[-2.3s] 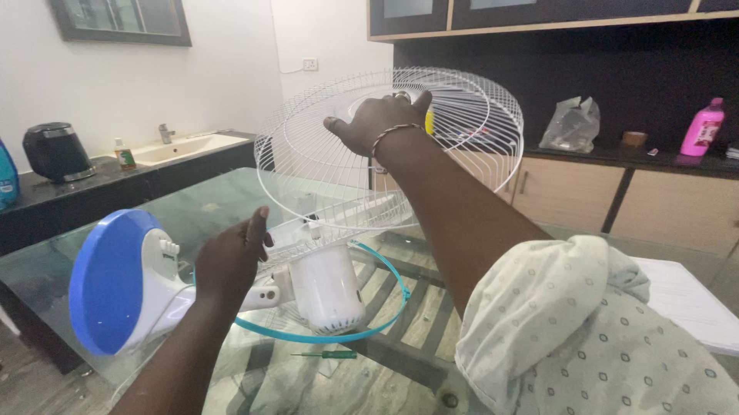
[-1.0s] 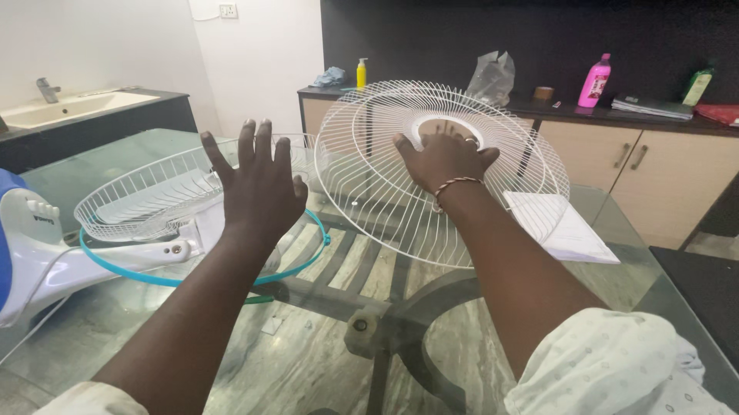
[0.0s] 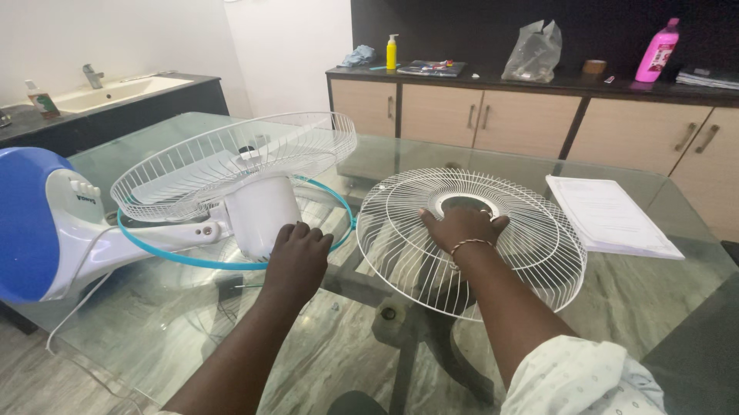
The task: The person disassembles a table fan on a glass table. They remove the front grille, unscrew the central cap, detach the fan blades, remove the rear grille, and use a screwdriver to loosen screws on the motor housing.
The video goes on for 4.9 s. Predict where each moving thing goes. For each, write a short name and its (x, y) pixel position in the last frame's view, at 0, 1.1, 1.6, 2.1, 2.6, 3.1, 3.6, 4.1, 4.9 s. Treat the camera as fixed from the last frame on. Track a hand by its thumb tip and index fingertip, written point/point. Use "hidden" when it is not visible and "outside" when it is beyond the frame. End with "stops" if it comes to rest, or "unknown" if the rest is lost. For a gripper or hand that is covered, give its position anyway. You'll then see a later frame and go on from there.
white wire front grille: (469, 231) (451, 235) stops
teal plastic ring: (236, 221) (245, 205) (194, 187) (168, 164) (216, 159) (257, 120) (354, 137) (410, 180) (439, 228)
left hand: (319, 254)/(324, 246) (306, 226)/(317, 198) (209, 193)/(223, 154) (110, 171)/(95, 135) (140, 143)/(120, 116) (242, 127)/(218, 92) (361, 208)/(371, 174) (395, 252)/(411, 234) (449, 328)/(456, 275)
right hand: (422, 212)/(449, 209) (328, 218)/(321, 191) (266, 174)/(254, 154) (212, 143)/(200, 120) (205, 127)/(200, 84) (269, 84)/(273, 51) (421, 109)/(432, 90) (488, 181)/(491, 186) (506, 248)/(529, 237)

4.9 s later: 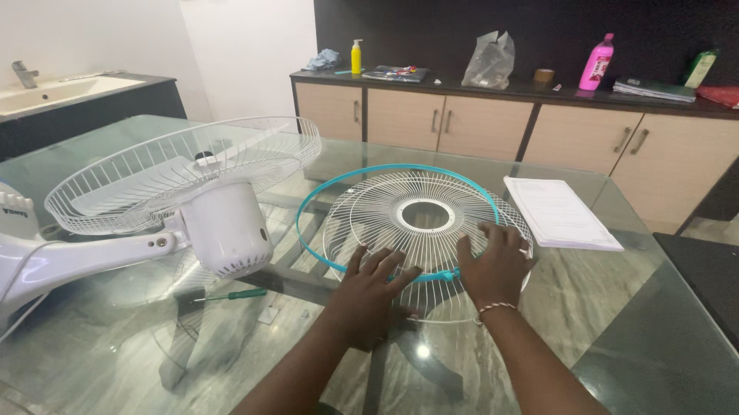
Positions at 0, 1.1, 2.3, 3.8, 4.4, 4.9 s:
teal plastic ring: (400, 222) (387, 200) stops
white table fan with blue base: (162, 231) (162, 231) (162, 231) (132, 243) (117, 242) (117, 235)
translucent three-blade propeller: (203, 171) (203, 171) hidden hidden (194, 159) (189, 157)
black centre cap: (204, 157) (204, 157) hidden hidden (188, 149) (189, 147)
left hand: (411, 318)/(417, 267) (302, 278)/(300, 261) (153, 176)/(118, 112) (133, 217)/(140, 187) (115, 233)/(127, 214) (100, 222)/(121, 216)
right hand: (463, 240)/(484, 229) (300, 257)/(297, 248) (181, 189)/(139, 133) (154, 181)/(166, 174) (145, 227)/(153, 203) (135, 221)/(155, 202)

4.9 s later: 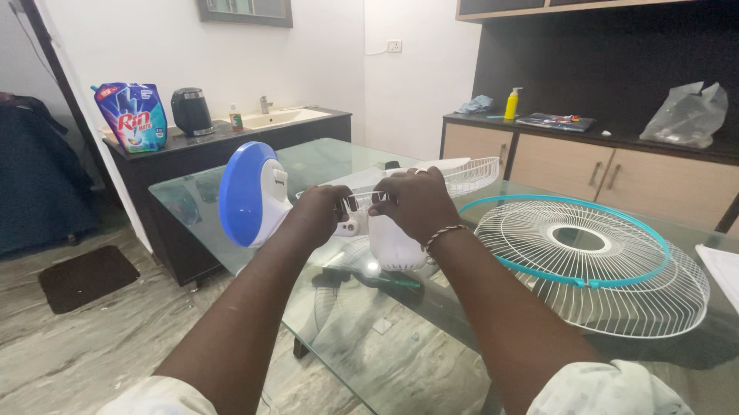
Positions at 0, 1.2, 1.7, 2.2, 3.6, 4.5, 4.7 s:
white table fan with blue base: (350, 219) (349, 213) (349, 205) (324, 182) (322, 207) (327, 216) (327, 215)
translucent three-blade propeller: (390, 173) hidden hidden (372, 166) (366, 180) (378, 197) (379, 197)
black centre cap: (391, 166) hidden hidden (369, 154) (362, 168) (375, 189) (378, 190)
left hand: (338, 208)/(349, 207) (362, 197)/(353, 183) (357, 192)/(349, 178) (339, 217)/(332, 211) (352, 279)/(359, 257) (360, 302)/(368, 280) (359, 306)/(369, 282)
right hand: (368, 210)/(380, 201) (391, 190)/(391, 177) (384, 186)/(383, 176) (368, 203)/(365, 202) (382, 273)/(380, 273) (379, 285)/(386, 283) (382, 235)/(380, 211)

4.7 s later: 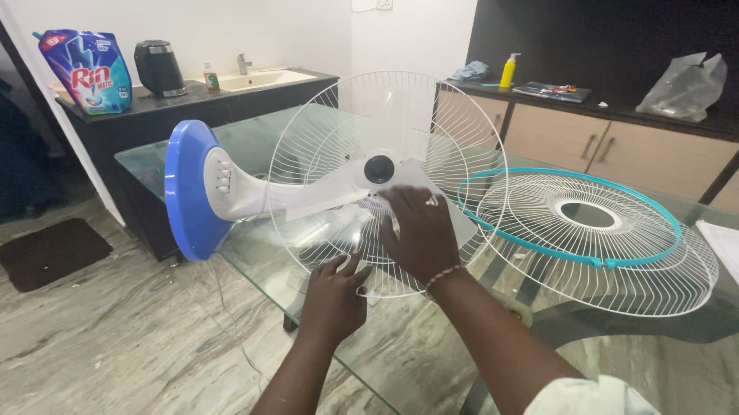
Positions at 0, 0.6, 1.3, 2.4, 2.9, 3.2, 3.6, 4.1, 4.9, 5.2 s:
white table fan with blue base: (323, 196) (324, 197) (326, 198) (317, 202) (314, 201) (304, 201) (304, 200) (305, 200) (310, 193) (310, 201)
left hand: (358, 294)/(369, 269) (370, 304)/(366, 272) (363, 267)/(362, 261) (374, 185)/(372, 169) (381, 191)/(377, 167) (385, 186)/(371, 175) (387, 174)/(367, 181) (381, 179)/(363, 188) (390, 174)/(371, 175) (386, 195)/(363, 154)
right hand: (387, 221)/(385, 195) (369, 199)/(386, 157) (365, 206)/(377, 153) (387, 175)/(385, 157) (378, 194)/(388, 175) (377, 198)/(387, 169) (370, 199)/(393, 174) (369, 203)/(389, 171) (377, 201)/(400, 168) (383, 194)/(406, 165)

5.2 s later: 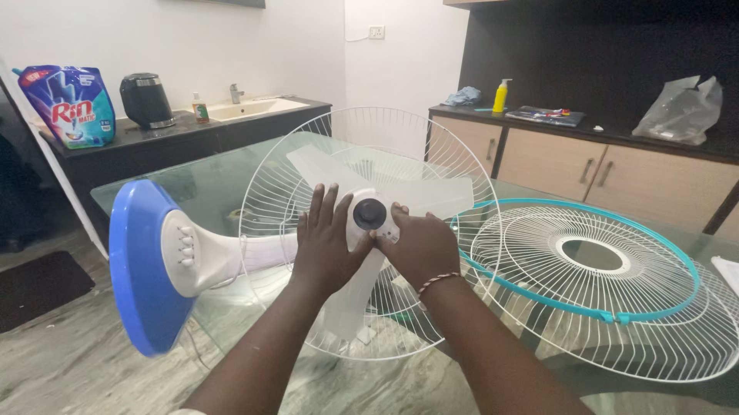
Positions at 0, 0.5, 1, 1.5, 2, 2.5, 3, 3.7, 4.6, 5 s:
white table fan with blue base: (289, 248) (297, 259) (273, 276) (302, 260) (319, 242) (329, 241) (302, 239) (314, 237) stops
left hand: (374, 238)/(348, 194) (393, 254)/(372, 190) (364, 256)/(338, 205) (227, 324)/(161, 304) (182, 257)/(166, 216) (266, 222)/(247, 185) (383, 244)/(363, 192) (399, 244)/(374, 190) (401, 247)/(368, 193) (394, 247)/(366, 192)
right hand: (371, 238)/(396, 205) (367, 219)/(393, 211) (366, 220)/(387, 208) (368, 218)/(386, 204) (368, 220)/(382, 203) (366, 223)/(376, 207) (366, 220)/(373, 202) (371, 215)/(378, 202) (364, 226)/(378, 210) (364, 223)/(383, 212)

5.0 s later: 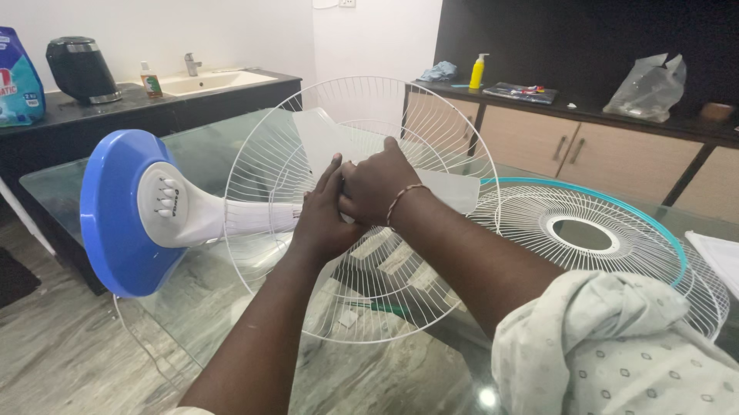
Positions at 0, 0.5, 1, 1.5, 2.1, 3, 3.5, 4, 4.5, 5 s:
left hand: (376, 221)/(344, 163) (374, 225)/(343, 159) (372, 226)/(338, 159) (364, 233)/(337, 156) (365, 234)/(337, 157) (373, 235)/(328, 163) (374, 232)/(328, 159) stops
right hand: (344, 196)/(363, 184) (338, 187)/(369, 191) (334, 190)/(365, 190) (333, 189)/(369, 186) (339, 187)/(369, 195) (336, 198)/(338, 167) (339, 192)/(363, 165) (352, 215)/(353, 165) (354, 214)/(357, 170) (353, 214)/(348, 170)

